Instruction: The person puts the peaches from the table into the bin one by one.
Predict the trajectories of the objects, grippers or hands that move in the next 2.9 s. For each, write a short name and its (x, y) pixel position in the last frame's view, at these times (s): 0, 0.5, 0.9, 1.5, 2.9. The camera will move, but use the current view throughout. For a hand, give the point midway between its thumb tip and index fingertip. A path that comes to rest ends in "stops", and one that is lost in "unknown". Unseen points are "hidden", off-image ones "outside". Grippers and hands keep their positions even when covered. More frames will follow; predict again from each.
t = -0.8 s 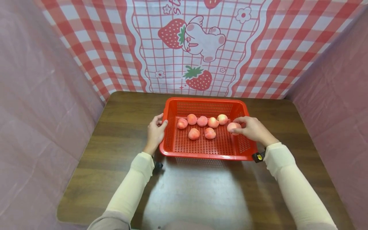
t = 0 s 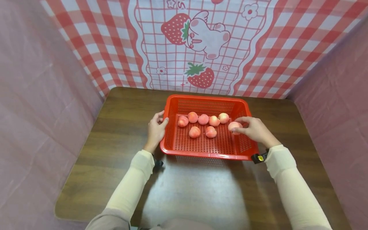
pink peach: (235, 127) (235, 127) (230, 126) (224, 127) hidden
right hand: (235, 125) (235, 125) (230, 124) (225, 125) unknown

